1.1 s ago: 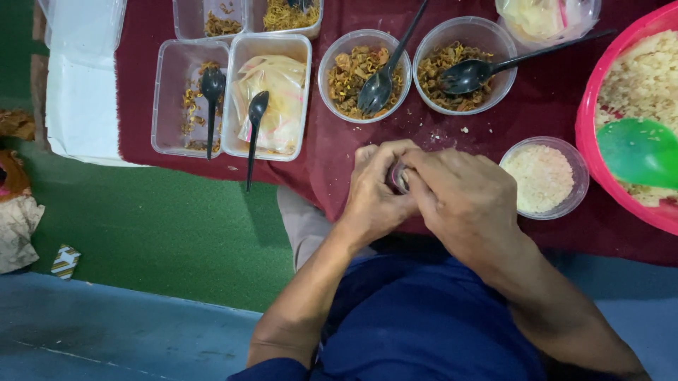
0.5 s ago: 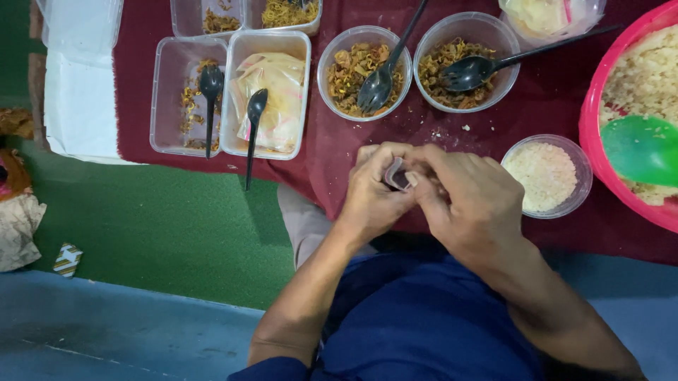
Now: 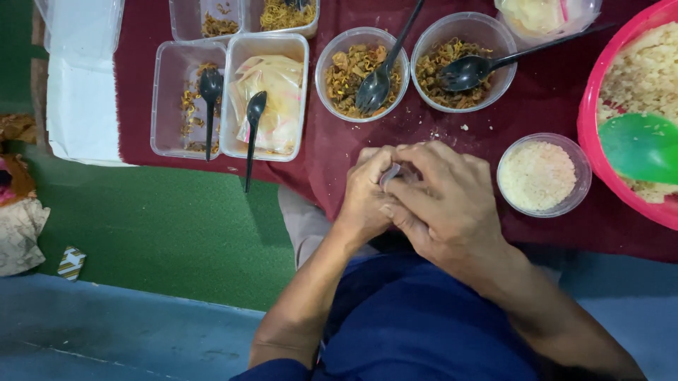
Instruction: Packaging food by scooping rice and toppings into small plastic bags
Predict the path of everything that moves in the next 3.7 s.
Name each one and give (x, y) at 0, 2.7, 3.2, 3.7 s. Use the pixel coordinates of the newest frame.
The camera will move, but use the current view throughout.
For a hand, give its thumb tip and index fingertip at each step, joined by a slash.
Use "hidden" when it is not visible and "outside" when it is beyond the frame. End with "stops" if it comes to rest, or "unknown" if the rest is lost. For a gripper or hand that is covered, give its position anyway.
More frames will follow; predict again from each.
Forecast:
left hand: (410, 180)/(409, 169) (438, 188)/(417, 173) (441, 189)/(424, 170) (438, 185)/(420, 168)

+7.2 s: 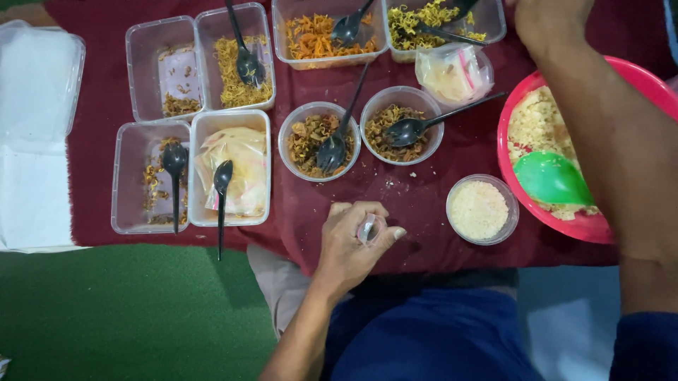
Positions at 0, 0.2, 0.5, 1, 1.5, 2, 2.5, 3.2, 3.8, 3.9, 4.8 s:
black plastic spork: hidden (454, 7) (449, 9) (447, 13) (441, 14) (455, 14) (470, 14) (433, 166) (411, 186) (409, 190) (394, 224)
left hand: (403, 229)/(386, 216) (401, 229)/(385, 219) (401, 230)/(384, 220) (403, 230)/(385, 221) (403, 229)/(385, 221) (403, 229)/(387, 218) (393, 228)/(378, 221) (393, 230)/(372, 216) (393, 229)/(372, 210) (393, 230)/(373, 211) (391, 231)/(370, 216)

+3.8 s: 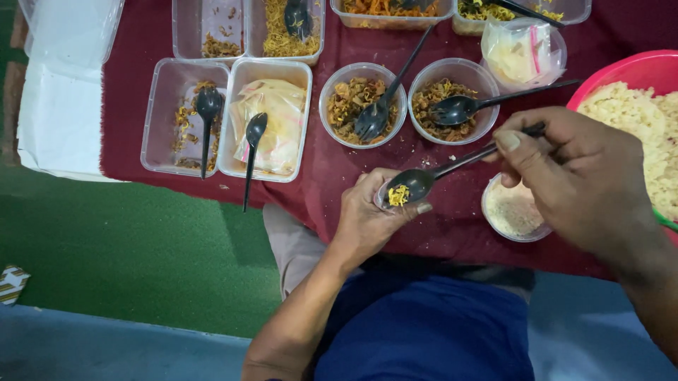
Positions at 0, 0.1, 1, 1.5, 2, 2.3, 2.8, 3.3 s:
black plastic spork: (461, 162) (458, 167) (436, 199) (456, 209) (440, 224) (439, 242) (443, 249) (466, 236)
left hand: (426, 207)/(408, 184) (427, 207)/(408, 185) (424, 209)/(405, 189) (428, 208)/(406, 190) (422, 209)/(403, 195) stops
right hand: (501, 136)/(498, 138) (501, 146)/(498, 144) (433, 205)/(432, 193) (450, 212)/(448, 201) (432, 229)/(433, 213) (425, 249)/(432, 235) (432, 255)/(437, 244) (463, 241)/(466, 231)

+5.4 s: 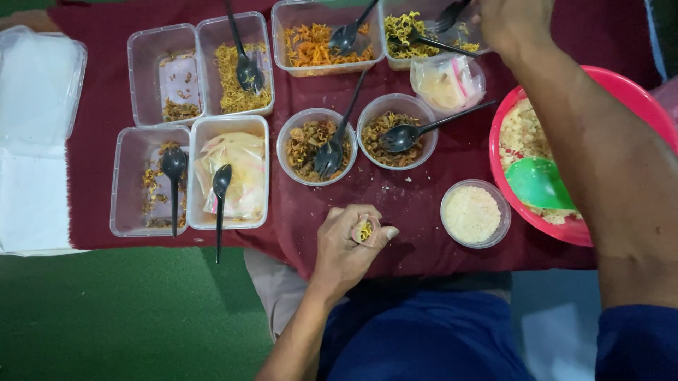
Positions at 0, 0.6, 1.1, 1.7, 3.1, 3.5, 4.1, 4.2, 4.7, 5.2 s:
small clear plastic bag: (364, 231) (363, 230) (363, 231) (361, 230) (361, 230) (359, 230) (353, 227) (353, 227) (347, 225) (346, 226)
black plastic spork: (456, 12) (429, 19) (432, 13) (447, 12) hidden hidden (464, 133) (452, 154) (405, 184) (410, 210)
left hand: (393, 228)/(379, 220) (392, 229)/(377, 224) (392, 229)/(377, 225) (391, 229)/(376, 225) (391, 229)/(375, 229) (389, 229)/(375, 226) (384, 227)/(368, 225) (384, 227)/(368, 225) (385, 228)/(369, 203) (383, 229)/(366, 214)
right hand: outside/(487, 4) outside/(448, 3) outside outside unknown

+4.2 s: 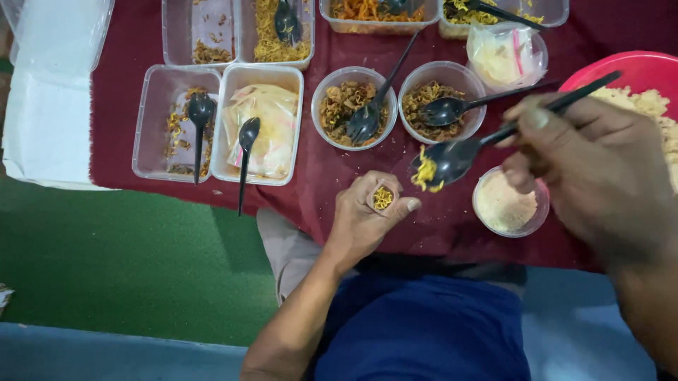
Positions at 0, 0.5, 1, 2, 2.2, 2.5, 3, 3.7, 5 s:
black plastic spork: (511, 129) (448, 157) (449, 186) (428, 202) (429, 196) (437, 199) (425, 202) (440, 215) outside
left hand: (414, 202)/(396, 198) (415, 203)/(401, 175) (413, 203)/(396, 186) (416, 209)/(393, 190) (416, 208)/(392, 189) (417, 208)/(391, 190) (419, 211)/(395, 191) (407, 205)/(395, 190) (413, 203)/(394, 197)
right hand: (525, 113)/(507, 116) (461, 150)/(451, 146) (457, 183)/(453, 176) (421, 205)/(427, 191) (423, 200)/(427, 187) (431, 202)/(433, 188) (417, 205)/(419, 199) (432, 213)/(439, 201) outside/(550, 6)

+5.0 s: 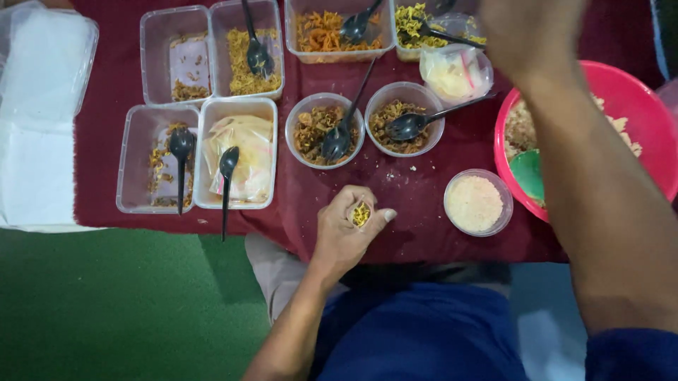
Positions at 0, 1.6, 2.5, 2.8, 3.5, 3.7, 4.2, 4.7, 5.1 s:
black plastic spork: (445, 6) (425, 3) (425, 10) (423, 14) (418, 17) (416, 21) (422, 23) stops
right hand: (506, 8)/(492, 26) (453, 0)/(464, 16) (457, 10)/(461, 8) (450, 8)/(459, 13) (458, 6)/(447, 1) (463, 4)/(448, 5) (450, 4)/(445, 11) stops

